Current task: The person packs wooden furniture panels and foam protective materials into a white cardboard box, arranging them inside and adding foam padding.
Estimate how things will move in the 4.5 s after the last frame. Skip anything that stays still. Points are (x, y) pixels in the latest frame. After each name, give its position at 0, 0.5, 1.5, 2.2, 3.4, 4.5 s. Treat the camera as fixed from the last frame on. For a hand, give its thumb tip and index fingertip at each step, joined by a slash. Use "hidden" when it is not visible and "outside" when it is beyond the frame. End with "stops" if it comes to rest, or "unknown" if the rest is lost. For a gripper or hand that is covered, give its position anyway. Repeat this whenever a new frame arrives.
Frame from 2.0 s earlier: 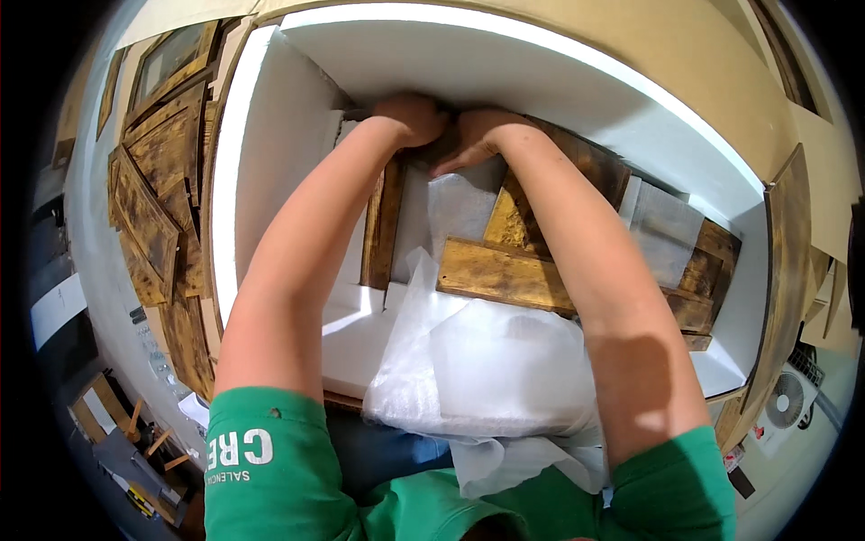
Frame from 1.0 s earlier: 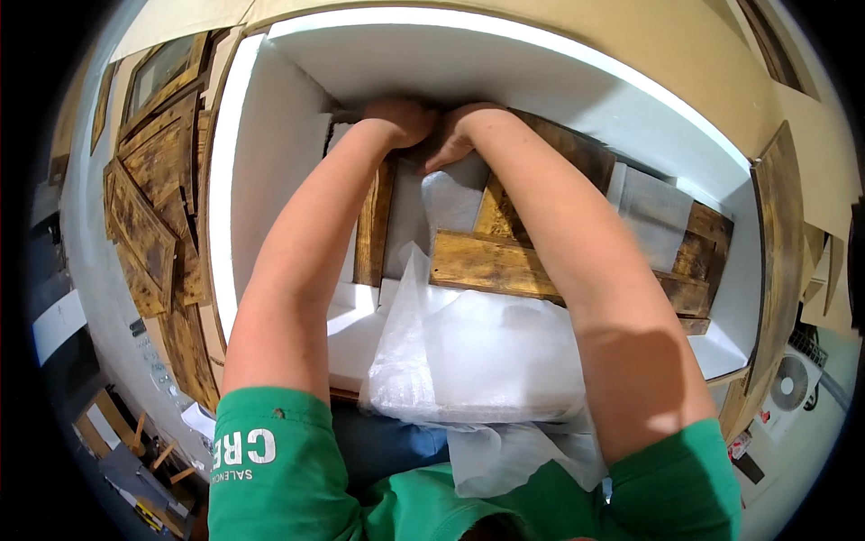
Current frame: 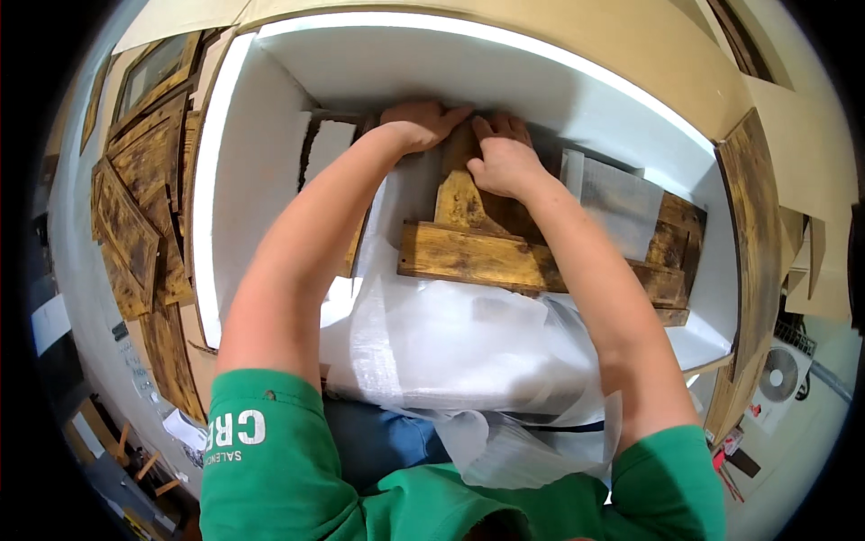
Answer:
long narrow wooden plank: (541, 268) (541, 266) (529, 127) (486, 229) (507, 203) (513, 201)
left hand: (468, 117)/(445, 111) (479, 126)/(460, 117) (484, 137)/(473, 117) (448, 153)/(449, 120) (435, 124)/(429, 103) (449, 122)/(445, 97)
right hand: (481, 159)/(484, 123) (580, 297)/(583, 241) (572, 155)/(572, 127) (532, 235)/(544, 245) (603, 206)/(608, 200) (599, 207)/(591, 183)

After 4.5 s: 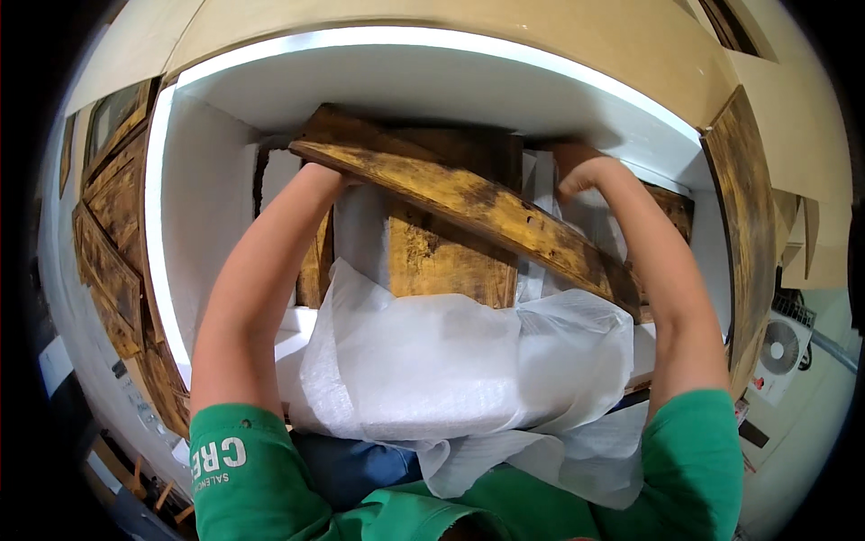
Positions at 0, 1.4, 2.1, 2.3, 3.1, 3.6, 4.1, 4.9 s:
long narrow wooden plank: (476, 206) (459, 98) (441, 113) (443, 116) (466, 122) (451, 125) (424, 120) (429, 121)
left hand: (396, 133)/(390, 106) (440, 172)/(428, 132) (434, 169)/(409, 163) (430, 166)/(412, 146) (447, 151)/(460, 132) (435, 146)/(432, 127) (364, 141)/(353, 135) (304, 147)/(294, 126)
right hand: (569, 201)/(558, 176) (508, 117)/(507, 98) (480, 121)/(471, 117) (474, 125)/(471, 126) (638, 153)/(631, 152) (612, 162)/(615, 154) (594, 178)/(581, 148) (562, 191)/(560, 152)

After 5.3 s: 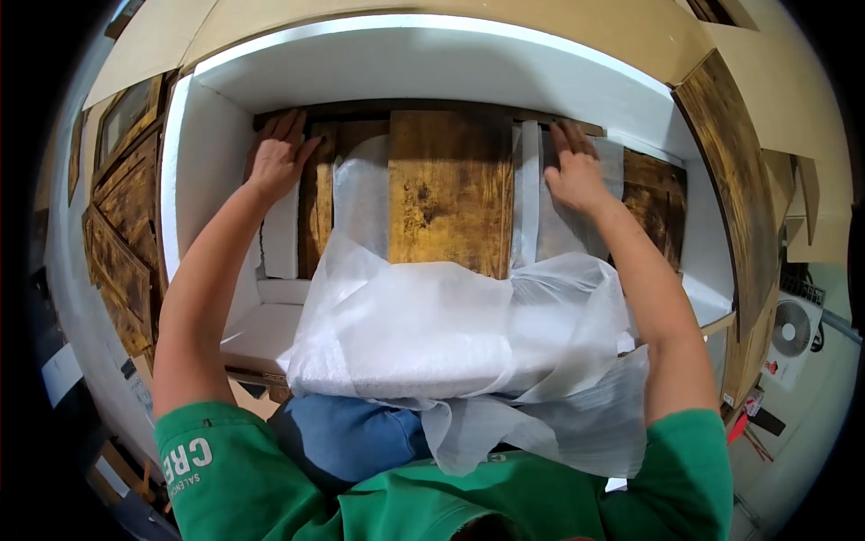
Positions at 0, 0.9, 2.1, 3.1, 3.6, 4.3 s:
flat white foam strip with ragged edge: (281, 210) (281, 210) (281, 210) (282, 200) (277, 199) (305, 196)
left hand: (313, 139)/(300, 111) (308, 141)/(299, 113) (335, 149)/(304, 106) (308, 241)/(293, 204) (289, 214)/(277, 184) (315, 211)/(305, 173)
right hand: (552, 165)/(560, 126) (570, 184)/(605, 150) (420, 192)/(417, 144) (447, 243)/(430, 200) (469, 247)/(457, 201) (469, 247)/(453, 205)

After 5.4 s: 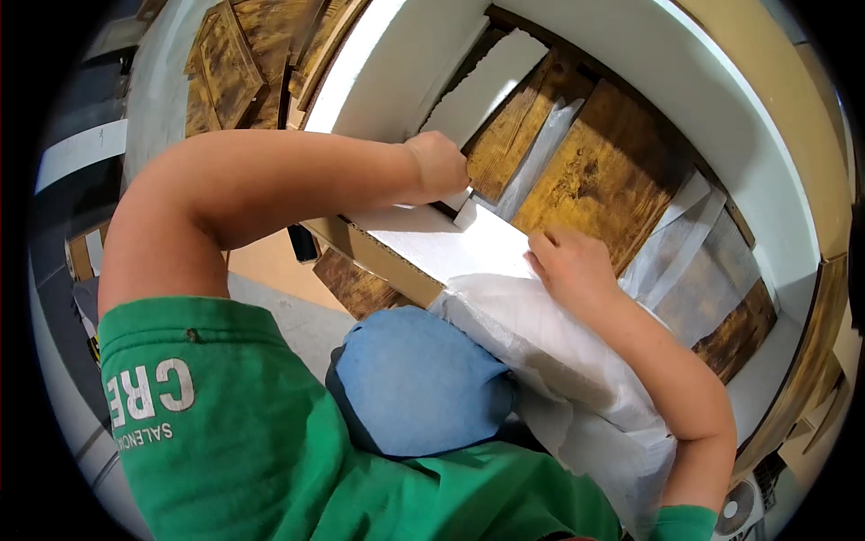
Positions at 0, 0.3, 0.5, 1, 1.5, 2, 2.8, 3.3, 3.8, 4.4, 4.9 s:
wide wooden panel: (604, 179) (604, 179) (604, 179) (604, 177) (585, 166) (582, 165) (582, 162) (583, 160) (586, 162) stops
flat white foam strip with ragged edge: (480, 97) (480, 97) (480, 97) (480, 97) (504, 101) stops
left hand: (429, 185)/(432, 181) (482, 186)/(491, 170) (491, 189)/(512, 175) (485, 150)/(506, 120) (480, 135)/(486, 109) (506, 129)/(501, 81) (488, 103)/(494, 80) (463, 69)/(462, 67) (460, 65)/(463, 65) (452, 79)/(455, 79) (464, 80)/(463, 76)
right hand: (533, 256)/(542, 251) (526, 263)/(520, 248) (537, 256)/(533, 240) (627, 234)/(661, 203) (617, 216)/(647, 178) (619, 226)/(649, 185) (620, 236)/(648, 208) (610, 232)/(642, 201) stops

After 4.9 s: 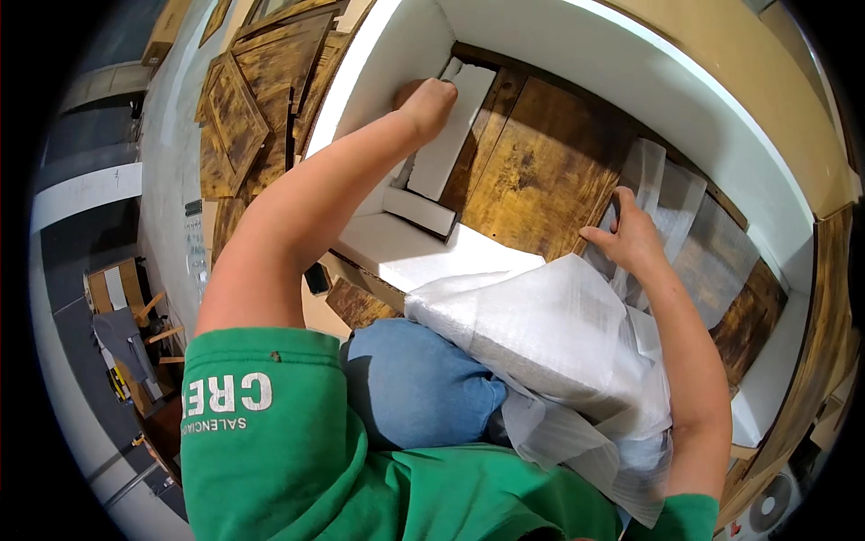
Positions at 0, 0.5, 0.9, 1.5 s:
thin white foam strip: (426, 119) (427, 115) (404, 107) (399, 110)
left hand: (436, 113)/(434, 109) (457, 120)/(460, 92) (412, 109)/(426, 88) (395, 107)/(404, 97)
right hand: (587, 234)/(620, 193) (586, 235)/(617, 205) (619, 217)/(623, 208) (744, 329)/(746, 334)

